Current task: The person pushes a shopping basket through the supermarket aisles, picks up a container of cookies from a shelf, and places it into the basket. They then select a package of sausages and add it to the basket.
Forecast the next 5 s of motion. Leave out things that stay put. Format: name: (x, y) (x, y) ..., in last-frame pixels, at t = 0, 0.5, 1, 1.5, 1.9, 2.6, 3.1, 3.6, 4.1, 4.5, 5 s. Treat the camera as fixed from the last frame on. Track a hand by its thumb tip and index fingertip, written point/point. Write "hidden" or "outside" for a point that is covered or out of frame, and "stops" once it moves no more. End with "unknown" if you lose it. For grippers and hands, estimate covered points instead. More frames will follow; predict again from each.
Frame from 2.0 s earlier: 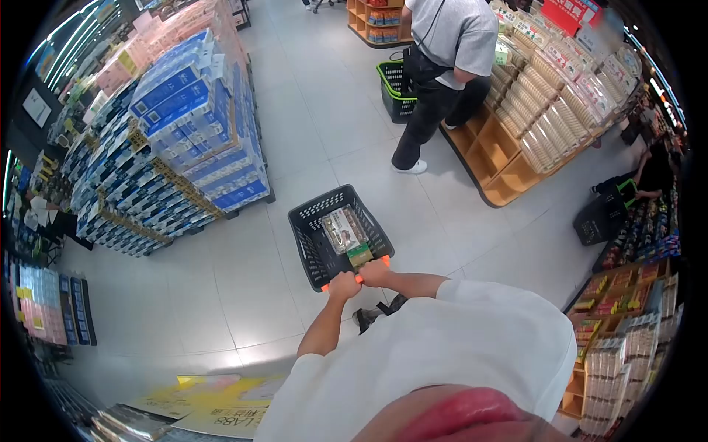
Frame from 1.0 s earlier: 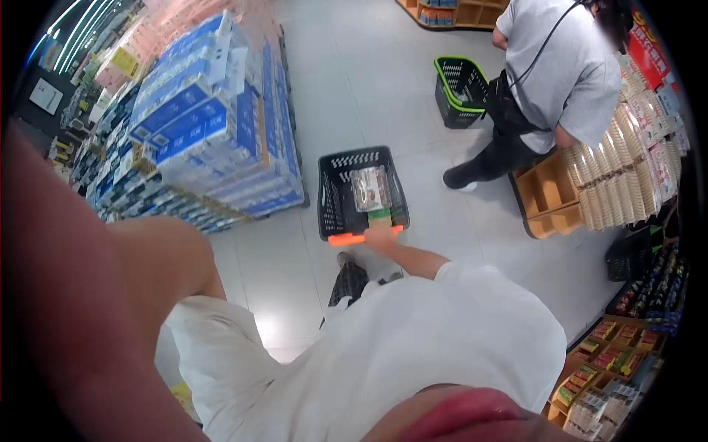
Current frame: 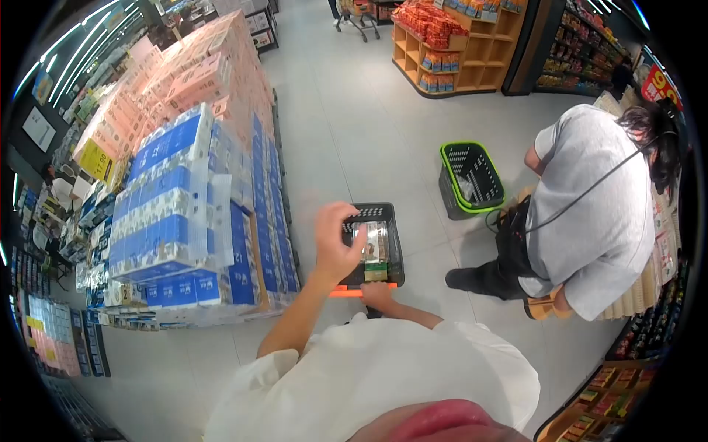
black shopping basket with orange handle: (372, 245) (361, 207) (338, 164) (339, 130) (338, 105) (323, 88) (321, 79) (321, 65) (322, 59) (316, 56) (314, 54)
left hand: (363, 231)/(354, 212) (353, 260)/(348, 256) (348, 205)/(347, 206) (341, 160)/(339, 162) (335, 134)/(332, 136) (327, 111)/(325, 115) (325, 97)/(322, 99) (321, 83)/(320, 84) (318, 73)/(314, 76) (316, 72)/(315, 76) (307, 69)/(307, 72)
right hand: (364, 295)/(367, 292) (365, 257)/(369, 254) (360, 201)/(365, 201) (352, 161)/(356, 161) (343, 128)/(345, 130) (335, 103)/(337, 105) (333, 94)/(336, 96) (328, 77)/(330, 78) (322, 68)/(323, 69) (319, 65)/(321, 66) (311, 66)/(313, 67)

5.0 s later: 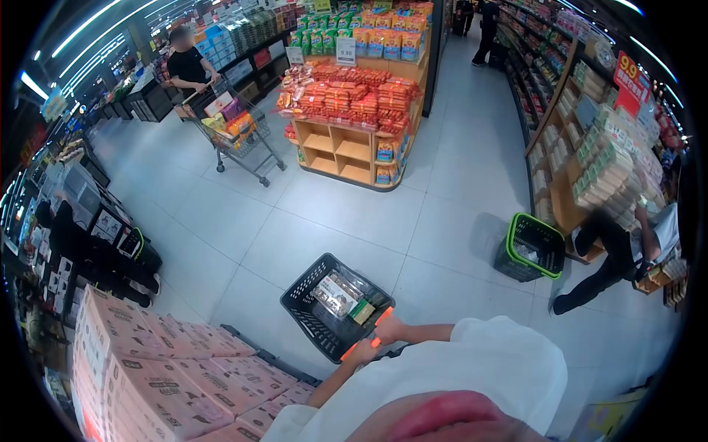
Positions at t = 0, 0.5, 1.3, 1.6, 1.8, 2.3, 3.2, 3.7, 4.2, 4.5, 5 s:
black shopping basket with orange handle: (336, 306) (360, 301) (395, 314) (411, 327) (414, 330) (423, 352) (466, 391) (520, 392) (544, 395) (558, 397) (583, 395)
left hand: (382, 347)/(375, 346) (323, 355)/(324, 351) (345, 292)/(356, 283) (369, 294)/(377, 293) (377, 298)/(385, 297) (400, 306)/(418, 307) (429, 368)/(432, 364) (487, 385)/(493, 387) (521, 381)/(527, 386) (539, 378)/(543, 381) (563, 392)/(572, 395)
right hand: (385, 339)/(386, 336) (336, 365)/(336, 358) (333, 296)/(334, 295) (356, 294)/(357, 292) (366, 294)/(369, 290) (383, 314)/(396, 314) (414, 377)/(423, 370) (479, 397)/(491, 398) (511, 400)/(516, 400) (535, 398)/(538, 398) (561, 397)/(563, 397)

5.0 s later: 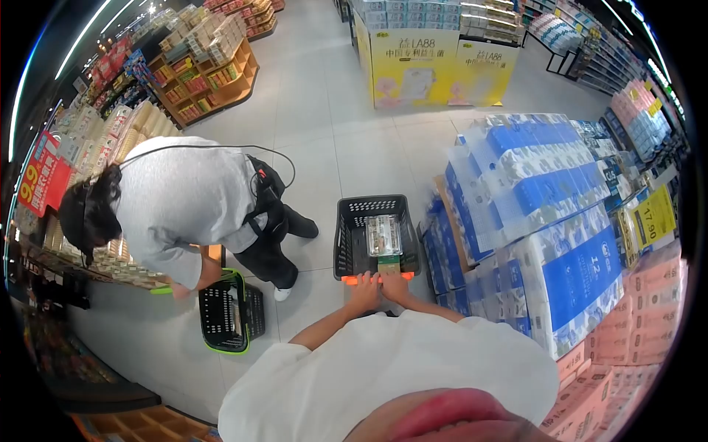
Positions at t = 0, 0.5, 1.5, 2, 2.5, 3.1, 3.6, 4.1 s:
black shopping basket with orange handle: (376, 238) (368, 193) (357, 119) (350, 98) (352, 88) (354, 92) (346, 94) (321, 102)
left hand: (377, 294)/(378, 273) (371, 250)/(372, 226) (370, 152)/(371, 140) (367, 119)/(367, 112) (359, 104)/(358, 98) (363, 105)/(359, 102) (371, 98)/(370, 97) (355, 111)/(354, 113)
right hand: (383, 284)/(383, 278) (373, 234)/(377, 230) (372, 142)/(374, 143) (367, 113)/(371, 113) (362, 99)/(364, 98) (368, 109)/(370, 109) (378, 100)/(377, 98) (351, 68)/(349, 72)

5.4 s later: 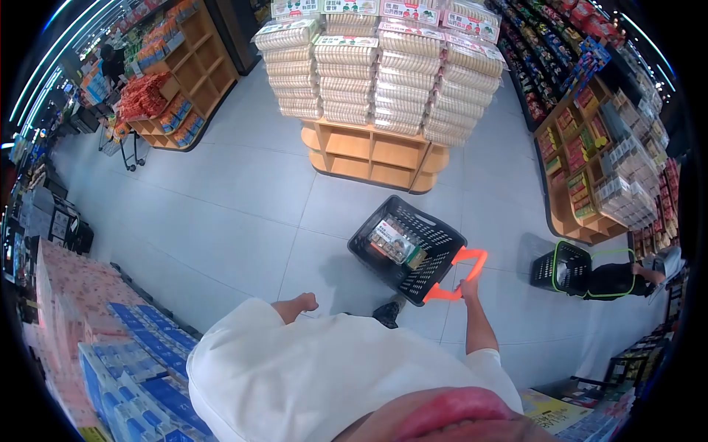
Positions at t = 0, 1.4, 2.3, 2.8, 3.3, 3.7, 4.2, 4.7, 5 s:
black shopping basket with orange handle: (407, 249) (295, 214) stops
clear cookie container with green label: (288, 35) (288, 35) (279, 40) (264, 44) (284, 161) (301, 203) (304, 209) (315, 215) (315, 211)
left hand: (315, 305)/(310, 308) (320, 225)/(319, 212) (265, 32)/(263, 37) (262, 26)/(253, 24) (232, 156)/(231, 158) (272, 211)/(276, 216) (286, 205)/(286, 211) (294, 210)/(295, 214) (287, 209)/(292, 210)
right hand: (462, 281)/(481, 267) (319, 200)/(325, 212) (300, 25)/(314, 26) (305, 21)/(312, 12) (270, 100)/(262, 96) (281, 161)/(273, 159) (270, 179)/(261, 186) (270, 202)/(265, 200) (266, 205)/(260, 203)

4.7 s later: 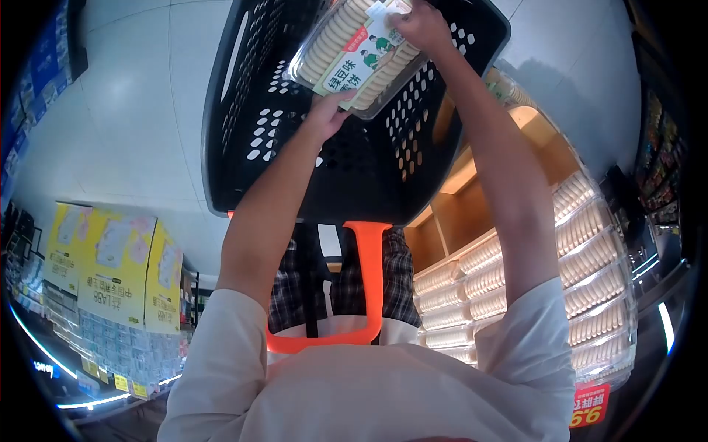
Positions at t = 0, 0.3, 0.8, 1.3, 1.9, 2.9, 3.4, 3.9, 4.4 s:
black shopping basket with orange handle: (343, 116) (343, 116) (343, 116) (343, 116) (349, 236) (569, 40) hidden hidden hidden
clear cookie container with green label: (361, 55) (367, 45) (365, 50) outside stops
left hand: (354, 90)/(347, 78) (363, 63)/(363, 61) (365, 66)/(361, 59) (341, 155)/(340, 136) (325, 327)/(323, 320) (399, 357)/(395, 325) (532, 351)/(540, 286) (588, 255)/(608, 111) unknown
right hand: (396, 16)/outside outside (393, 22)/outside (351, 207)/(355, 204) (345, 326)/(347, 318) (429, 323)/(439, 300) (542, 309)/(544, 272) (580, 350)/(592, 234) outside

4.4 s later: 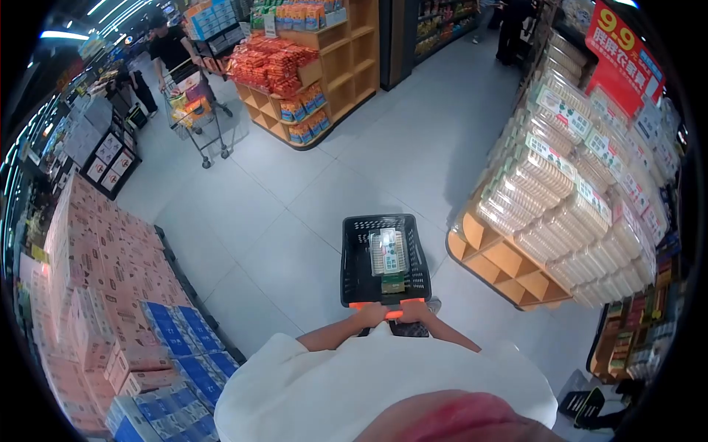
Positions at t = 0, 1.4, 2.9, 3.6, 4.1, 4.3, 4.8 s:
black shopping basket with orange handle: (384, 261) (420, 396) outside outside outside outside outside
left hand: (385, 321)/(385, 315) (396, 376)/(398, 361) (468, 414)/(466, 410) outside/(423, 438) outside outside unknown
right hand: (397, 323)/(401, 313) (371, 374)/(383, 370) outside outside outside outside outside

